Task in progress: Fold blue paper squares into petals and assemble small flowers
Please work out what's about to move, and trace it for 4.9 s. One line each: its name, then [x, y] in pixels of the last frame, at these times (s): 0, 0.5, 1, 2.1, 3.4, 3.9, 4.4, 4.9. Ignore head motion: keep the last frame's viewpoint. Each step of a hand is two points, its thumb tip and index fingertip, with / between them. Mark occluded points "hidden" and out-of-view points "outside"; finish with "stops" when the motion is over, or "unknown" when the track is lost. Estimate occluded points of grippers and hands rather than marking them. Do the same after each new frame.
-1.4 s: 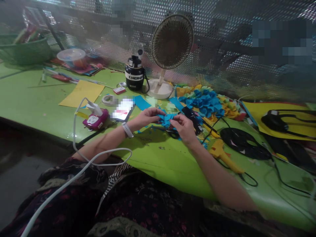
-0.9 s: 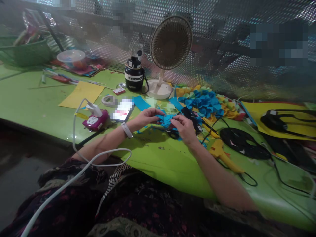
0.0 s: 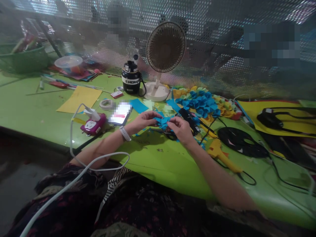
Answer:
left hand: [159, 122]/[161, 118] [158, 124]/[161, 118] [162, 125]/[161, 120] [161, 124]/[161, 116] [159, 124]/[163, 122] [159, 125]/[162, 121] [160, 123]/[161, 117] [161, 128]/[165, 122]
right hand: [166, 123]/[169, 125] [165, 125]/[167, 117] [167, 125]/[164, 122] [168, 125]/[165, 123] [168, 124]/[165, 124] [167, 126]/[162, 122] [168, 125]/[164, 122] [167, 124]/[165, 125]

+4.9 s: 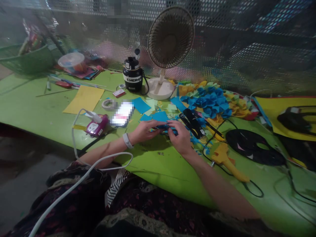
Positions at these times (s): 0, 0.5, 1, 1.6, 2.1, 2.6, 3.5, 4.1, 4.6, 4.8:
left hand: [162, 131]/[167, 124] [159, 120]/[163, 117] [159, 123]/[162, 119] [159, 125]/[163, 122] [161, 124]/[162, 124] [157, 125]/[163, 124] [159, 130]/[162, 126] [159, 129]/[157, 131] [158, 136]/[164, 124] [160, 142]/[165, 123]
right hand: [169, 127]/[167, 127] [171, 125]/[169, 123] [169, 126]/[167, 126] [169, 127]/[168, 122] [173, 123]/[172, 120] [170, 129]/[164, 124] [171, 130]/[163, 126] [166, 130]/[162, 128] [166, 132]/[160, 127] [160, 136]/[157, 123]

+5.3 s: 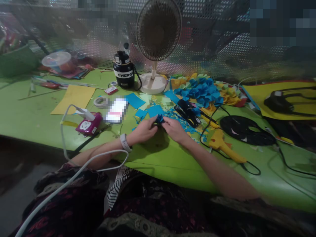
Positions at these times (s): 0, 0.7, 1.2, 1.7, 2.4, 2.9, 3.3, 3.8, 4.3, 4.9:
blue paper flower: [160, 119] [160, 115] [160, 116] [152, 103] [156, 119] stops
left hand: [156, 128]/[161, 120] [157, 119]/[159, 113] [155, 118]/[156, 113] [146, 107]/[148, 100] [140, 109]/[140, 106] [144, 117]/[140, 115] [141, 109]/[140, 114] [156, 119]/[148, 120] [153, 111]/[144, 114] [136, 103]/[136, 99]
right hand: [161, 123]/[157, 125] [163, 120]/[163, 114] [164, 118]/[164, 114] [182, 103]/[180, 102] [177, 110]/[174, 110] [176, 113]/[172, 113] [175, 114]/[171, 113] [164, 114]/[165, 119] [164, 113]/[166, 119] [168, 113]/[169, 115]

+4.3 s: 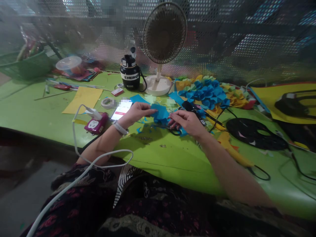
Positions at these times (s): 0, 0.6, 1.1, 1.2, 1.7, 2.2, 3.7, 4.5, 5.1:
large blue paper sheet: [139, 99] [139, 99] [139, 99] [144, 100] hidden [169, 116] [167, 144] [164, 143] [164, 146]
blue paper square: [160, 112] [161, 111] [161, 111] [161, 111] [161, 111] [161, 111] [161, 111] [162, 111] [167, 101]
left hand: [157, 112]/[149, 115] [141, 104]/[141, 100] [135, 99]/[131, 92] [136, 99]/[134, 93] [153, 87]/[154, 85] [166, 109]/[164, 112] [172, 134]/[170, 136] [171, 136]/[165, 139] [171, 140]/[166, 143]
right hand: [169, 114]/[170, 120] [172, 114]/[174, 116] [172, 117]/[172, 119] [171, 117]/[171, 120] [179, 109]/[178, 106] [165, 118]/[172, 122] [171, 150]/[165, 144] [165, 114]/[165, 109] [171, 99]/[171, 99]

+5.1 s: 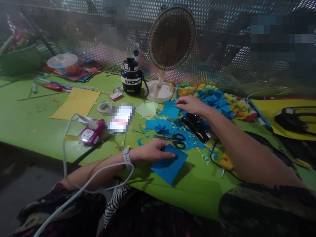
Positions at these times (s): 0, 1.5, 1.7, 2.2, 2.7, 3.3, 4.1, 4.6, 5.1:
large blue paper sheet: [169, 164] [172, 138] [171, 139] [171, 139] [172, 141] [173, 142] [171, 142] [170, 137] [181, 129]
blue paper square: [170, 109] [173, 119] stops
left hand: [177, 158]/[170, 159] [176, 146]/[174, 140] [176, 145]/[175, 142] [177, 146]/[176, 144] [177, 147]/[175, 145] [179, 149]/[175, 147] [177, 151]/[175, 146] [177, 147]/[173, 143] [165, 129]/[163, 127]
right hand: [174, 107]/[174, 108] [177, 141]/[180, 145] [177, 141]/[181, 145] [176, 142]/[180, 145] [180, 138]/[185, 136] [180, 138]/[185, 146] [177, 141]/[187, 150] [175, 144]/[184, 152] [189, 136]/[193, 145]

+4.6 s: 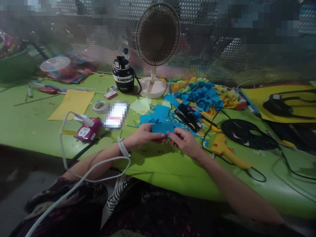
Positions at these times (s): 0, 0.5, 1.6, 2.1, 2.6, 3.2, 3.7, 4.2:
blue paper flower: [155, 122] [155, 122] [155, 122] [155, 122] [155, 122] [155, 122] [166, 151] [165, 150]
large blue paper sheet: [162, 129] [172, 121] [175, 118] [180, 115] [188, 109] [196, 106] [189, 110] [166, 125]
left hand: [168, 136]/[166, 134] [157, 121]/[156, 120] [157, 135]/[156, 123] [153, 121]/[154, 118] [157, 119]/[155, 119] [157, 113]/[158, 112] [169, 142]/[170, 140] [168, 132]/[165, 128]
right hand: [167, 133]/[175, 141] [177, 125]/[184, 133] [179, 123]/[184, 132] [184, 120]/[188, 130] [192, 114]/[195, 125] [200, 111]/[202, 121] [193, 115]/[195, 125] [170, 132]/[175, 137]

